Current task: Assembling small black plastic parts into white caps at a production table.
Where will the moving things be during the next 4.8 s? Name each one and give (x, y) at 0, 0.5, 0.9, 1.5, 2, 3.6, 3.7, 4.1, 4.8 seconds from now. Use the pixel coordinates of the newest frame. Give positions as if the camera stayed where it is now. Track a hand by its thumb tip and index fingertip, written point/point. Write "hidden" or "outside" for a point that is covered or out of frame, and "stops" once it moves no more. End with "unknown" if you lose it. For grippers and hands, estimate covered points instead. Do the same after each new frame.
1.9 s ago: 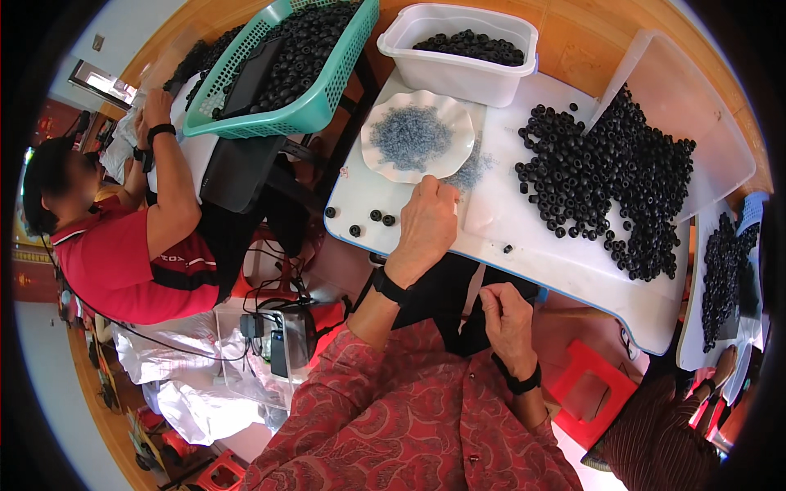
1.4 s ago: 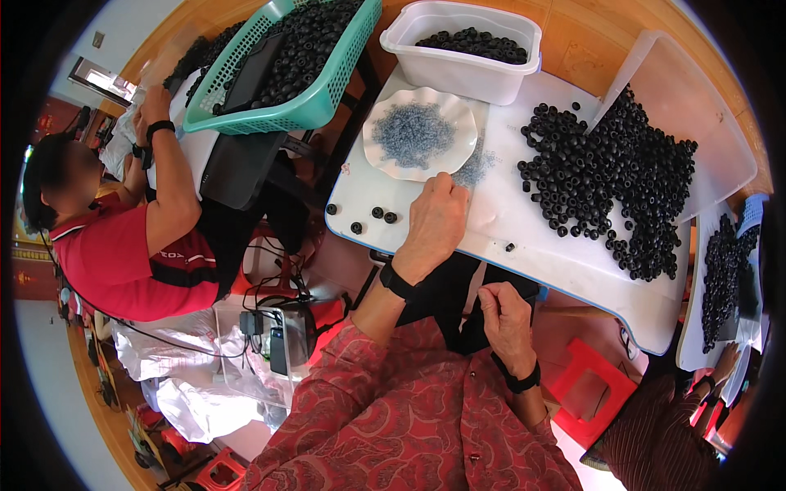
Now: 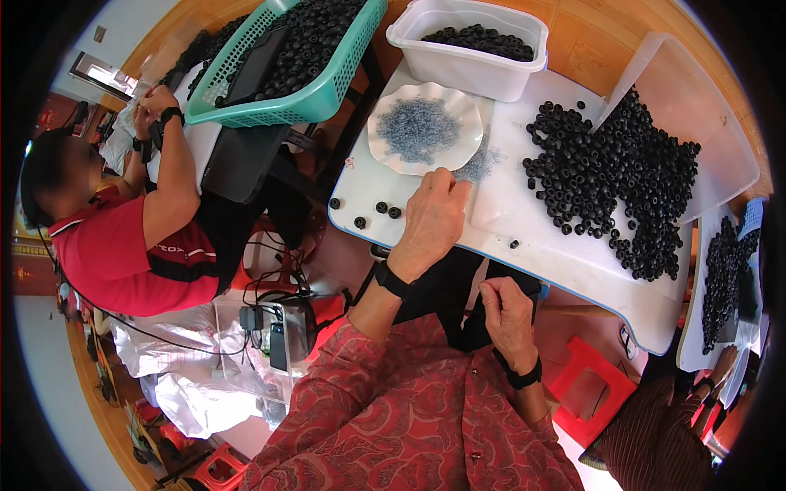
black plastic wheel-shaped part: (532, 184) (532, 184) (532, 184) (532, 184) (532, 184) (523, 194) (522, 196) (525, 221) (524, 267)
left hand: (453, 206)/(464, 190) (457, 204)/(466, 189) (464, 202)/(468, 192) (459, 206)/(471, 193) (501, 253)/(514, 247) (517, 199)/(522, 187) (516, 199)/(523, 189) (526, 228)/(531, 216) (511, 267)/(525, 252)
right hand: (486, 286)/(489, 288) (484, 288)/(487, 289) (482, 289)/(485, 289) (496, 280)/(498, 279) (526, 259)/(526, 250) (534, 276)/(534, 273) unknown

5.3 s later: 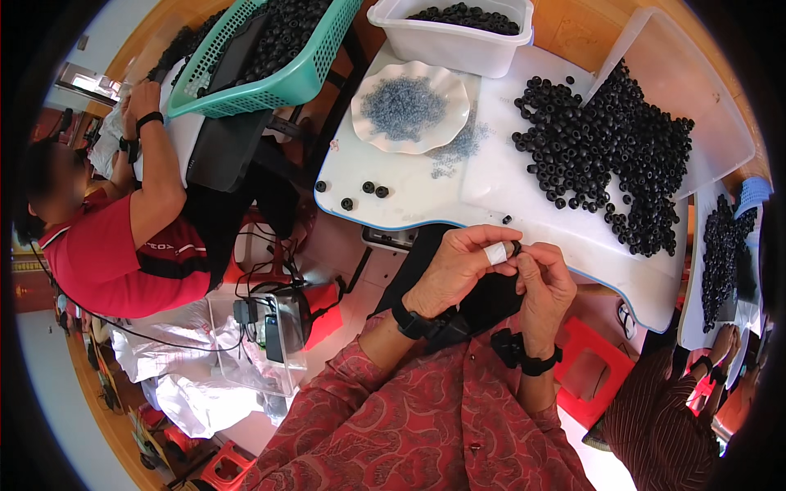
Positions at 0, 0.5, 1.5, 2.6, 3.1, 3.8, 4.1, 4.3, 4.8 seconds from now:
black plastic wheel-shaped part: (516, 248) (511, 255) (514, 258) (495, 241) stops
left hand: (505, 247)/(517, 235) (501, 257)/(515, 243) (502, 256)/(516, 244) (482, 244)/(499, 234) stops
right hand: (522, 258)/(524, 249) (521, 259)/(519, 257) (518, 257)/(521, 257) (586, 241)/(587, 240) (605, 210)/(597, 182) (623, 201)/(620, 196) (615, 194)/(611, 190) (614, 191)/(610, 185) (609, 186)/(605, 178)

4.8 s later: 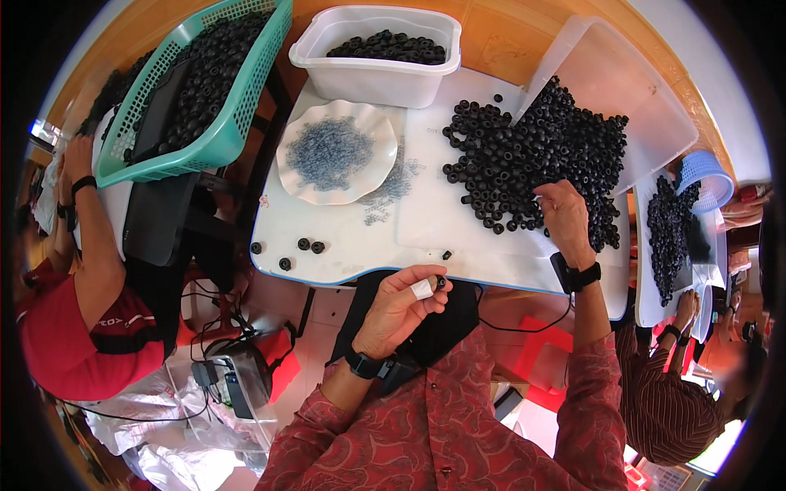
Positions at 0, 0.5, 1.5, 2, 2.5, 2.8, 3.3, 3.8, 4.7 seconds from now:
black plastic wheel-shaped part: (441, 282) (442, 282) (442, 282) (442, 281) (443, 281) (447, 282) (473, 284) stops
black plastic wheel-shaped part: hidden hidden hidden hidden hidden (554, 229) (504, 270) (493, 281) (490, 280)
right hand: (545, 199)/(541, 191) (549, 200)/(549, 193) (544, 198)/(546, 193) (543, 197)/(542, 193) (551, 195)/(550, 185) (557, 232)/(551, 221) (510, 276)/(502, 260) (495, 289)/(494, 274) (490, 286)/(490, 274)

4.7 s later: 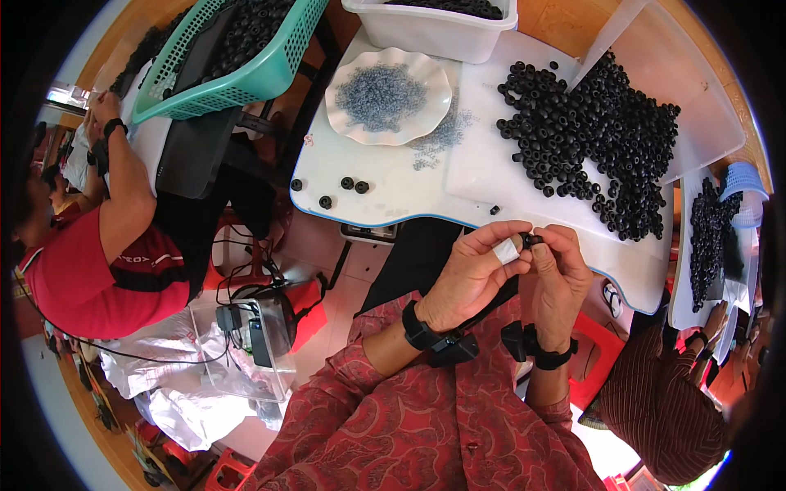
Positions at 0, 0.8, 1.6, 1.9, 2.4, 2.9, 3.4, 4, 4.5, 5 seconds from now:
black plastic wheel-shaped part: (526, 241) (525, 244) (517, 247) hidden hidden hidden hidden (505, 239) (503, 244) (497, 240)
left hand: (513, 245)/(525, 225) (517, 247)/(525, 227) (507, 243)/(517, 231) (512, 246)/(516, 233) (515, 246)/(520, 240) (512, 250)/(518, 239) (511, 247)/(518, 236) (497, 235)/(510, 228) (491, 240)/(504, 240) (486, 236)/(499, 234)
right hand: (536, 247)/(537, 234) (535, 250)/(539, 241) (528, 251)/(532, 244) (517, 254)/(523, 247) (516, 260)/(521, 250) (511, 259)/(519, 252) (511, 256)/(519, 248) (525, 256)/(529, 244) (472, 255)/(502, 219) (463, 241)/(489, 217)

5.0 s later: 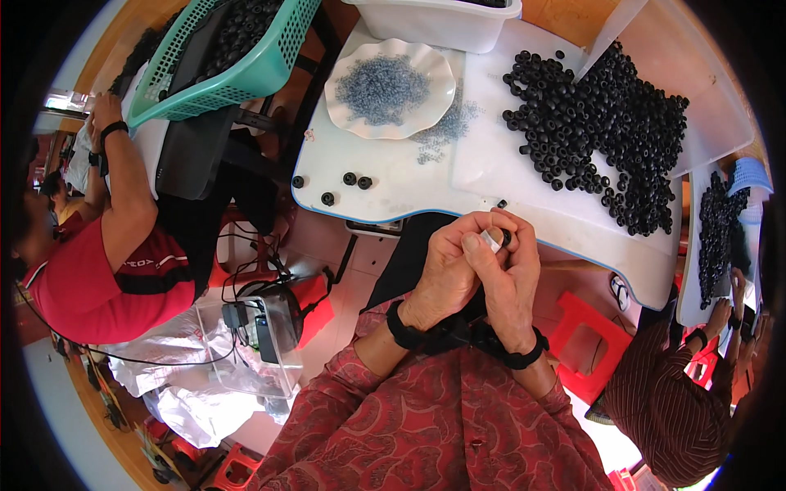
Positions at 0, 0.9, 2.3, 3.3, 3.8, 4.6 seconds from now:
left hand: (494, 233)/(508, 231) (497, 244)/(508, 230) (484, 242)/(497, 213) (486, 240)/(510, 226) (494, 242)/(512, 234) (495, 253)/(508, 239)
right hand: (470, 239)/(497, 212) (477, 230)/(492, 215) (493, 263)/(493, 238) (478, 259)/(515, 213) (461, 250)/(504, 216) (473, 239)/(495, 217)

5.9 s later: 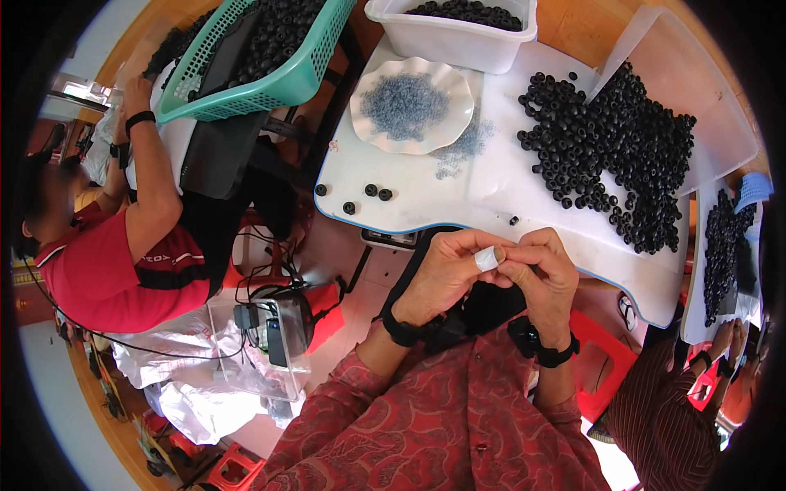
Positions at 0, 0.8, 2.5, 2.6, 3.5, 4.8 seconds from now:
left hand: (501, 251)/(511, 248) (500, 243)/(511, 239) (486, 200)/(493, 186) (486, 199)/(494, 187) (480, 205)/(496, 190) (483, 209)/(499, 192)
right hand: (505, 264)/(508, 251) (512, 255)/(516, 245) (504, 209)/(494, 200) (504, 210)/(494, 200) (501, 204)/(497, 206) (498, 200)/(501, 203)

